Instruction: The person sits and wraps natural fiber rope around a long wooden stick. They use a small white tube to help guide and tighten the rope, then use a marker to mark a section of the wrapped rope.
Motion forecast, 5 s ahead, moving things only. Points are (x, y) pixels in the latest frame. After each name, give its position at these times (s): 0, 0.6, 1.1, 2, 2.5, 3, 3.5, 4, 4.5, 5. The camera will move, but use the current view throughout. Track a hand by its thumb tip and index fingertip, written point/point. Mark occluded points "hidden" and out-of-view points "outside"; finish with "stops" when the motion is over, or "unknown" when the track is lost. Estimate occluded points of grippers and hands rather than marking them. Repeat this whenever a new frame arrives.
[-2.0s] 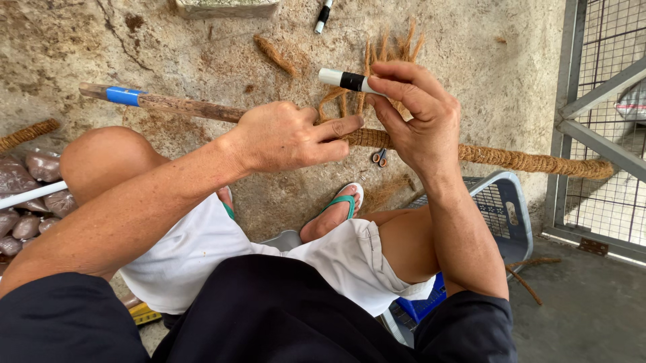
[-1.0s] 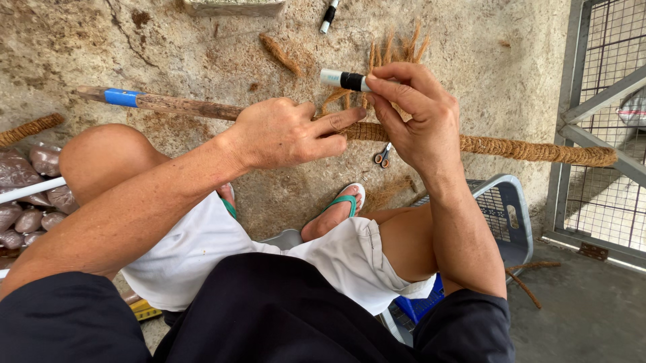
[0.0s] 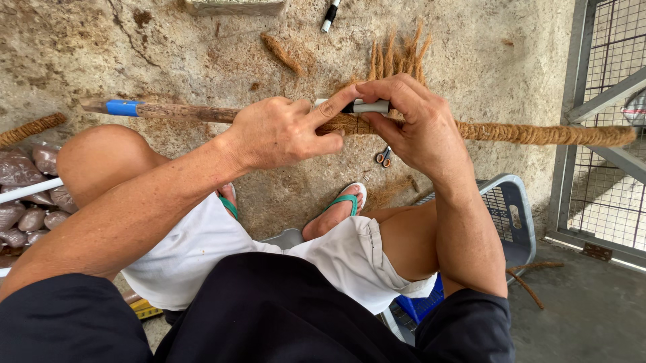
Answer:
long wooden stick wrapped in coir rope: (355, 124) (356, 109) (373, 69) (334, 70) (336, 101) (326, 108) (334, 118) stops
small white tube wound with black thread: (352, 106) (350, 91) (380, 38) (369, 78) (381, 117) (377, 129) (374, 147) (372, 144) (371, 139) (372, 136)
left hand: (321, 134)/(318, 138) (333, 130)/(323, 123) (355, 85)/(341, 82) (315, 85)/(307, 82) (317, 119)/(309, 117) (307, 123)/(311, 103) (311, 136)/(326, 116) (314, 144)/(322, 115) (326, 150)/(330, 126) (324, 144)/(329, 123)
right hand: (366, 118)/(363, 90) (376, 133)/(388, 127) (408, 64)/(389, 48) (377, 69)/(365, 60) (363, 104)/(369, 111) (344, 153)/(359, 114) (341, 155)/(351, 149) (336, 148)/(351, 143) (336, 147)/(354, 142) (348, 134)/(347, 138)

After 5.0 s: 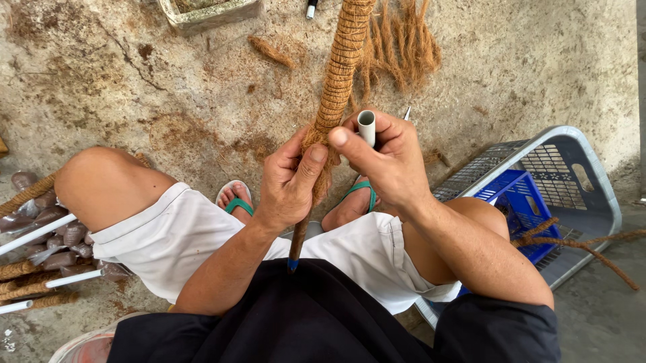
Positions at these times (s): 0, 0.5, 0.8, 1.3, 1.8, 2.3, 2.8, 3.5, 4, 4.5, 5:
long wooden stick wrapped in coir rope: (325, 124) (320, 121) (319, 118) (321, 123) (312, 121) (302, 112) (309, 111) (314, 110) (326, 112) (339, 110) (332, 120)
small white tube wound with black thread: (367, 134) (360, 139) (352, 150) (353, 158) (360, 148) (361, 124) (357, 123) (352, 122) (358, 122) (363, 121) (359, 125)
left hand: (318, 151)/(328, 125) (309, 144)/(330, 131) (307, 137)/(328, 125) (310, 142)/(331, 135) (303, 141)/(326, 135) (304, 130)/(310, 129) (311, 131)/(316, 133) (316, 131)/(320, 121) (330, 134)/(312, 108) (341, 155)/(321, 104) (324, 164)/(323, 116)
right hand: (340, 137)/(341, 141) (327, 150)/(340, 143) (320, 196)/(334, 152) (318, 181)/(327, 154) (330, 174)/(339, 154) (350, 133)/(349, 115) (350, 134)/(346, 101) (361, 117)/(336, 97) (329, 129)/(341, 110) (337, 123)/(352, 114) (335, 138)/(349, 120)

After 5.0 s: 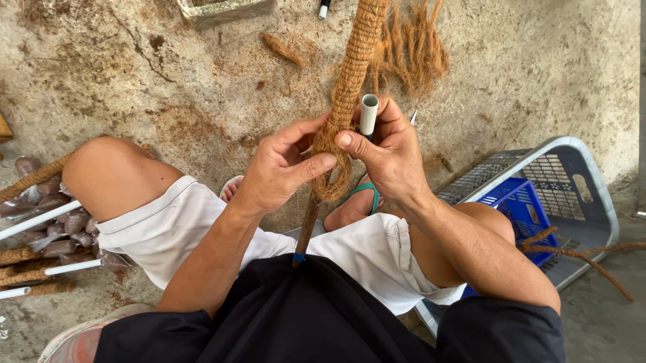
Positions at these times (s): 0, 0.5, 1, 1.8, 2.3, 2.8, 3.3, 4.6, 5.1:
long wooden stick wrapped in coir rope: (340, 118) (337, 122) (333, 127) (336, 132) stops
small white tube wound with black thread: (367, 123) (363, 124) (361, 122) (382, 126) (377, 135) (380, 133) (376, 134) (381, 144) (389, 131)
left hand: (330, 161)/(331, 114) (335, 156)/(338, 126) (338, 157)/(332, 134) (341, 157)/(328, 136) (352, 158)/(326, 137) (330, 163)/(332, 140) (328, 158)/(327, 139) (326, 164)/(345, 147) (336, 158)/(341, 133)
right hand: (342, 135)/(357, 118) (341, 135)/(352, 117) (356, 120)/(355, 112) (366, 133)/(369, 119) (331, 160)/(352, 133) (340, 153)/(358, 138) (367, 127)/(363, 125) (353, 155)/(363, 147) (365, 136)/(381, 145)

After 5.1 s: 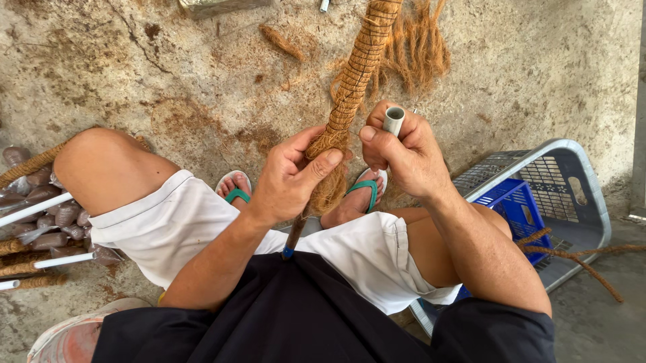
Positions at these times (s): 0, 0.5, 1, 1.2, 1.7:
long wooden stick wrapped in coir rope: (338, 129) (341, 123) (358, 123) (365, 123) (357, 129)
small white tube wound with black thread: (391, 129) (386, 137) (396, 138) (405, 132) (393, 135)
left hand: (336, 155)/(342, 130) (349, 141)/(336, 123) (360, 149)/(342, 129) (359, 163)/(348, 132) (339, 157)/(354, 139)
right hand: (367, 133)/(382, 143) (345, 146)/(369, 119) (349, 140)/(359, 141) (359, 140)/(363, 140) (352, 149)/(350, 140)

